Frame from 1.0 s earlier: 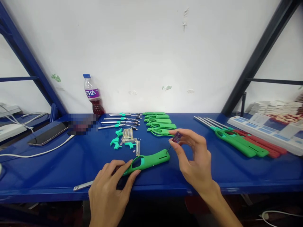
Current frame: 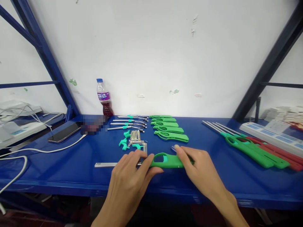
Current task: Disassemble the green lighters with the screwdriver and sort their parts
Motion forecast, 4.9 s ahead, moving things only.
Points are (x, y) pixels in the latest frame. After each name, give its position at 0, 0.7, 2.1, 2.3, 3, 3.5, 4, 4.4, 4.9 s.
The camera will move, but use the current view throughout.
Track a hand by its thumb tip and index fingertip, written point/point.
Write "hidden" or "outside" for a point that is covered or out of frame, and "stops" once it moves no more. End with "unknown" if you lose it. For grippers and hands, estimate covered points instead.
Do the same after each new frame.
green lighter body shell: (168, 161) (166, 170) (160, 165) (161, 165) (162, 170) (155, 166) (153, 161) stops
green lighter cover shell: hidden hidden hidden hidden (166, 155) (179, 149) (178, 153) (176, 158) (178, 157)
teal lighter trigger: hidden hidden hidden hidden (158, 167) (147, 164) (144, 160) stops
left hand: (159, 166)/(155, 156) (152, 179)/(144, 186) (145, 162)/(147, 160) (144, 161)/(146, 162) (143, 164)/(142, 164) (129, 163)/(128, 168) (127, 160)/(128, 167) (128, 159)/(128, 165) unknown
right hand: (176, 147)/(181, 165) (185, 156)/(181, 168) (160, 170)/(157, 160) (161, 171)/(157, 160) (167, 162)/(163, 151) (175, 150)/(175, 141) (171, 154)/(174, 147) (176, 161)/(171, 157) (170, 161)/(171, 158)

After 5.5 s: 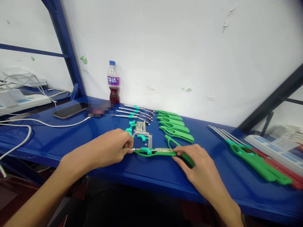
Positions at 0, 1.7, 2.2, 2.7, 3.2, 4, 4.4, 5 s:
green lighter body shell: (156, 153) (156, 153) (156, 153) (155, 152) (156, 152) (156, 156) (167, 157) (167, 157)
right hand: (175, 156)/(173, 152) (175, 157)/(173, 153) (174, 157)/(174, 154) (176, 156)/(173, 145) (177, 155)/(173, 144) (176, 164)/(172, 153) (168, 171)/(166, 162) (169, 167)/(169, 154)

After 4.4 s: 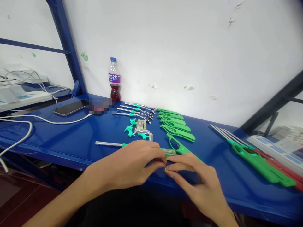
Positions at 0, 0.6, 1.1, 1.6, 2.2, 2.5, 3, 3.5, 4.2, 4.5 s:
green lighter body shell: (168, 156) (168, 156) (168, 156) (157, 156) (156, 156) (155, 158) (159, 162) (160, 163) (164, 163) (162, 160)
teal lighter trigger: (149, 151) (150, 152) (150, 152) (149, 151) (144, 143) (137, 141) stops
clear lighter fuel tank: (169, 152) (169, 152) (169, 152) (161, 152) (161, 153) (160, 156) (165, 159) (163, 158) (177, 152) (176, 152)
metal lighter nozzle tube: (119, 145) (119, 145) (119, 145) (119, 145) (119, 145) (119, 145) (114, 142) (114, 142) (122, 142) (123, 139)
left hand: (161, 165)/(162, 166) (157, 153)/(155, 158) (134, 126)/(135, 129) (143, 145)/(146, 146) (137, 138)/(137, 143) (135, 137)/(136, 142) (152, 151)/(152, 157) (154, 152)/(153, 158) (152, 152)/(151, 158) (151, 149)/(151, 155)
right hand: (168, 170)/(167, 161) (170, 166)/(170, 153) (174, 162)/(170, 159) (168, 162)/(163, 155) (169, 162)/(163, 160) (169, 163)/(163, 161) (168, 161)/(163, 157) (170, 159)/(165, 160) (188, 154)/(181, 151) (185, 152)/(180, 150)

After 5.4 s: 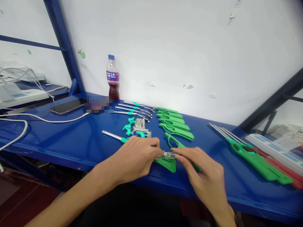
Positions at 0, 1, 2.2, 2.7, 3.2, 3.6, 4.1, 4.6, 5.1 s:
green lighter body shell: (163, 162) (163, 162) (163, 162) (155, 157) stops
clear lighter fuel tank: (171, 154) (170, 153) (168, 152) (166, 150) stops
metal lighter nozzle tube: (121, 139) (121, 139) (138, 146) (130, 143) (131, 142) (133, 141) (138, 136) (133, 109) (139, 114)
left hand: (153, 152)/(159, 159) (133, 132)/(137, 135) (136, 138)/(141, 140) (127, 142)/(131, 144) (124, 140)/(129, 143) (126, 139)/(136, 141) (125, 137)/(142, 136) (129, 111)/(134, 112) (139, 119)/(140, 115)
right hand: (178, 155)/(173, 152) (177, 154)/(173, 152) (172, 154)/(171, 151) (163, 166)/(164, 156) (164, 164)/(164, 159) (164, 164)/(164, 158) (165, 164)/(164, 158) (165, 163)/(162, 157) (165, 163)/(161, 157)

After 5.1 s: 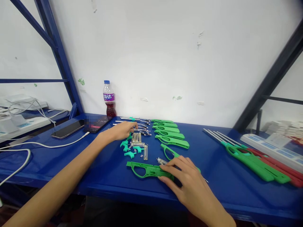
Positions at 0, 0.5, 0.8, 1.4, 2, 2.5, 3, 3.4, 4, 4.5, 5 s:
green lighter cover shell: (177, 156) (177, 156) (177, 156) (177, 156) (177, 156) (177, 156) (177, 156) (181, 161) (187, 152) (151, 172) (151, 172)
metal lighter nozzle tube: (136, 129) (136, 128) (139, 129) (140, 129) (136, 128) (132, 130) (132, 130) (126, 131) stops
left hand: (137, 134)/(137, 129) (138, 132)/(139, 128) (140, 134)/(140, 130) (144, 133)/(144, 129) (136, 132)/(136, 128) (130, 133)/(131, 129) (132, 131)/(132, 126) (140, 174)/(151, 166) (134, 186)/(148, 166) (126, 172)/(132, 156) (126, 170)/(134, 162)
right hand: (162, 176)/(159, 170) (162, 176)/(159, 169) (162, 176)/(159, 169) (162, 175)/(159, 169) (162, 175)/(159, 169) (162, 175)/(159, 169) (162, 176)/(158, 167) (185, 164)/(183, 158) (191, 161)/(189, 152) (165, 182)/(158, 168) (162, 180)/(155, 167)

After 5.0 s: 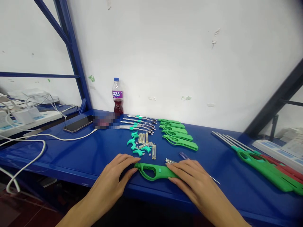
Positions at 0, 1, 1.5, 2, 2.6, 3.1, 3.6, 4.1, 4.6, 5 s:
green lighter body shell: (158, 174) (158, 175) (158, 175) (158, 175) (159, 175) (159, 176) (159, 176) (200, 150) (183, 151) (183, 151)
green lighter cover shell: (160, 171) (159, 172) (160, 172) (160, 171) (160, 171) (160, 172) (160, 173) (200, 148) (184, 149) (184, 149)
right hand: (172, 180)/(164, 166) (171, 181)/(164, 168) (170, 181)/(165, 168) (170, 182)/(165, 168) (171, 181)/(165, 167) (171, 182)/(165, 169) (170, 183)/(164, 171) (212, 158)/(207, 148) (193, 155)/(194, 153) (215, 146)/(214, 146)

